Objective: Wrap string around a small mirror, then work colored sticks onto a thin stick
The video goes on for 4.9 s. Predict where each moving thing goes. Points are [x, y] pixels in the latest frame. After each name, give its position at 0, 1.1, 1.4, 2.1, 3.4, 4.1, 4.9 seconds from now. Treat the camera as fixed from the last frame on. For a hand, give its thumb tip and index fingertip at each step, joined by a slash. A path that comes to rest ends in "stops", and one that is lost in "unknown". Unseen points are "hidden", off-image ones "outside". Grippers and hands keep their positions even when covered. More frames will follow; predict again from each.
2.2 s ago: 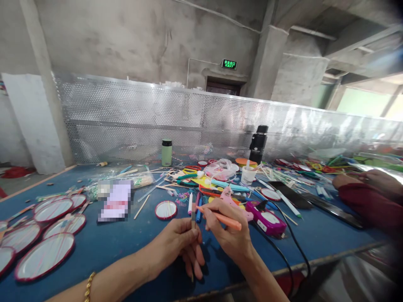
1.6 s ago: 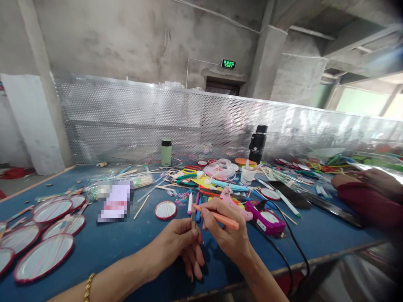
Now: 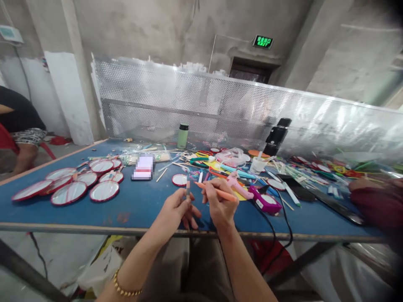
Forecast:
left hand: [196, 197]/[194, 200] [198, 201]/[200, 208] [199, 201]/[199, 209] [198, 200]/[198, 209] stops

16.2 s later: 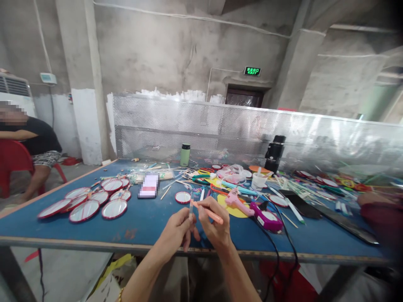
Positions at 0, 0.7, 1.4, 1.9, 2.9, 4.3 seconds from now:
orange marker pen: [208, 212] [209, 212] [209, 214] [210, 213] [217, 198] [213, 202]
left hand: [198, 214]/[197, 225] [196, 215]/[195, 224] [196, 215]/[195, 224] [197, 214]/[196, 225] [195, 211]/[192, 215] [197, 220]/[196, 224]
right hand: [202, 207]/[197, 208] [204, 206]/[199, 207] [203, 209]/[198, 211] [203, 209]/[199, 210] [213, 193]/[210, 201] [205, 199]/[202, 202]

